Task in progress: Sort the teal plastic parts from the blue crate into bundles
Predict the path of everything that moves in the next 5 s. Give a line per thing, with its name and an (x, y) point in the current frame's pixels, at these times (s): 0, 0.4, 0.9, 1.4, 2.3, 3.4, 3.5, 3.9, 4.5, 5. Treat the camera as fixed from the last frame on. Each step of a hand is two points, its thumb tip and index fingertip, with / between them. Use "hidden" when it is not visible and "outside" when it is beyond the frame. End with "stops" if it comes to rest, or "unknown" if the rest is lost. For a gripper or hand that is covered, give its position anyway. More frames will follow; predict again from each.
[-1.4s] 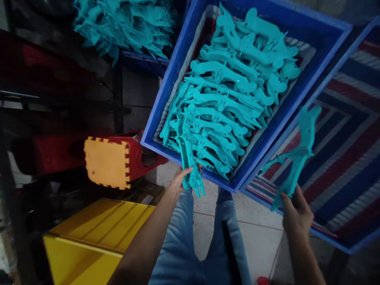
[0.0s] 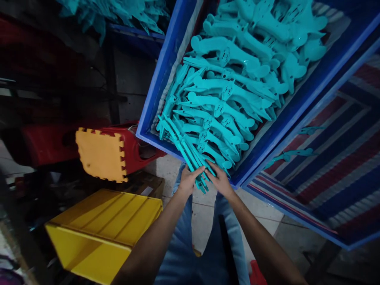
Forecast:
bundle of teal plastic parts: (183, 150) (182, 160) (185, 154) (184, 152) (182, 154) (181, 154) (180, 154) (177, 157) (159, 161) (112, 229)
teal plastic part: (197, 154) (229, 153) (331, 162) (296, 154) (296, 154) (296, 154) (296, 154) hidden hidden hidden
teal plastic part: hidden hidden hidden (207, 134) (192, 146) (207, 148) (216, 149) (285, 152) hidden hidden
left hand: (204, 167)/(201, 164) (192, 183)/(192, 178) (202, 181)/(199, 176) (205, 166)/(199, 165) (201, 173)/(196, 163) (186, 175)/(187, 167) (185, 175)/(187, 168) (182, 176)/(183, 171) (153, 198)/(166, 183) (57, 261)/(83, 207)
right hand: (207, 170)/(206, 160) (243, 177)/(241, 165) (279, 174)/(288, 167) (217, 155)/(223, 146) (202, 171)/(202, 158) (210, 174)/(209, 159) (221, 179)/(221, 164) (269, 188)/(278, 178) (157, 173)/(157, 163) (167, 215)/(160, 198)

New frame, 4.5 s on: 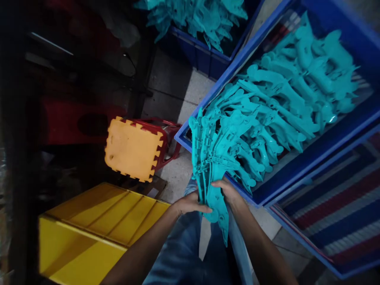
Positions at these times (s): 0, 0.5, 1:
bundle of teal plastic parts: (211, 170) (188, 238) outside
left hand: (210, 208)/(215, 194) (202, 270)/(200, 215) outside
right hand: (213, 183)/(206, 172) (238, 229)/(216, 209) (116, 270)/(112, 267)

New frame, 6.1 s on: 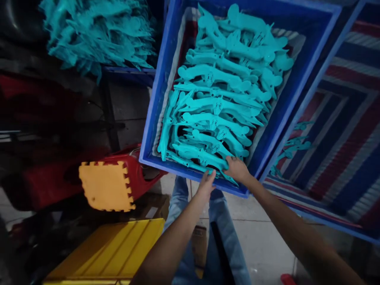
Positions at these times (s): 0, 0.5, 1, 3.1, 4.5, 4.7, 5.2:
bundle of teal plastic parts: hidden (208, 182) (183, 169) (167, 184) (170, 183) (173, 181) (185, 183)
teal plastic part: (205, 145) (230, 175) (325, 158) hidden hidden hidden hidden
teal plastic part: hidden hidden hidden (187, 161) (298, 148) hidden hidden
teal plastic part: hidden hidden hidden hidden hidden (201, 155) (210, 187)
left hand: (215, 170)/(214, 169) (222, 193)/(222, 185) (200, 186)/(197, 185) (184, 194)/(181, 193) (184, 203)/(185, 193) (189, 199)/(188, 190) (205, 197)/(201, 193)
right hand: (223, 169)/(225, 159) (244, 188)/(237, 179) (293, 190)/(294, 181) (208, 172)/(203, 164) (276, 192)/(278, 182) (222, 167)/(220, 160) (211, 191)/(205, 179)

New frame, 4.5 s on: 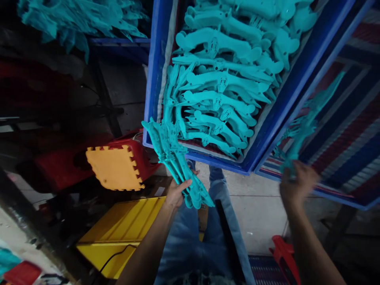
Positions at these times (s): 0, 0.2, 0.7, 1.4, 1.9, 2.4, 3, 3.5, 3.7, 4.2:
bundle of teal plastic parts: (176, 162) (179, 160) (190, 163) (192, 169) (202, 175) (206, 166) (199, 164) (184, 178) (164, 175) (111, 167)
teal plastic part: hidden (204, 138) (215, 166) (208, 165) (209, 166) (224, 156) (221, 154) (329, 145) hidden hidden
left hand: (191, 179)/(191, 171) (196, 176)/(193, 168) (211, 174)/(206, 171) (208, 184)/(209, 178) (214, 191)/(214, 180) (219, 181)/(217, 172) (205, 177)/(205, 171) (187, 201)/(191, 186) (167, 212)/(176, 191) (107, 194)/(115, 182)
right hand: (280, 168)/(283, 159) (225, 148)/(224, 142) (216, 169)/(210, 158) (212, 193)/(212, 169) (211, 210)/(215, 171) (229, 185)/(229, 159) (226, 178)/(227, 155) (270, 177)/(272, 165) (170, 190)/(171, 167) (109, 186)/(125, 166)

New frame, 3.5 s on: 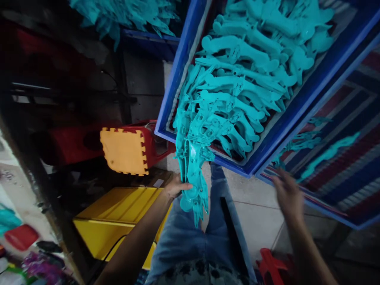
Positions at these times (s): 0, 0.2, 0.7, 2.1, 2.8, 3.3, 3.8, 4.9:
bundle of teal plastic parts: (192, 166) (174, 160) (121, 148) (118, 146) stops
bundle of teal plastic parts: hidden hidden hidden (185, 124) (203, 136) (162, 121) (146, 108) (157, 113)
teal plastic part: hidden hidden hidden (189, 138) (288, 134) (315, 133) hidden hidden
left hand: (193, 186)/(196, 175) (173, 193)/(181, 178) (114, 172)/(122, 163) (194, 134)/(195, 132) (212, 152)/(212, 145) (181, 138)/(177, 141) (160, 128)/(159, 130) (174, 132)/(173, 131)
right hand: (271, 177)/(274, 168) (181, 172)/(181, 155) (117, 166)/(133, 151) (191, 154)/(195, 139) (280, 174)/(281, 166) (224, 142)/(222, 139) (178, 118)/(182, 114) unknown

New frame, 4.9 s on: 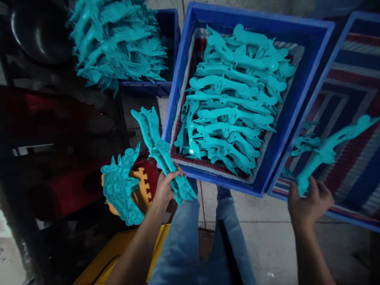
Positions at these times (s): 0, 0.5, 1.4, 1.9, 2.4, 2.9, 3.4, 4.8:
bundle of teal plastic parts: (161, 154) (154, 150) (191, 154) (150, 147) (138, 154) (164, 151) (203, 167) (110, 220)
teal plastic part: hidden (191, 120) (227, 150) (311, 151) hidden hidden hidden hidden
teal plastic part: hidden hidden hidden (184, 125) (181, 120) (166, 132) (221, 174) hidden
left hand: (180, 170)/(179, 167) (171, 164)/(169, 165) (204, 172)/(204, 166) (169, 172)/(169, 166) (156, 174)/(158, 170) (177, 166)/(175, 161) (217, 196)/(210, 173) (104, 247)/(120, 225)

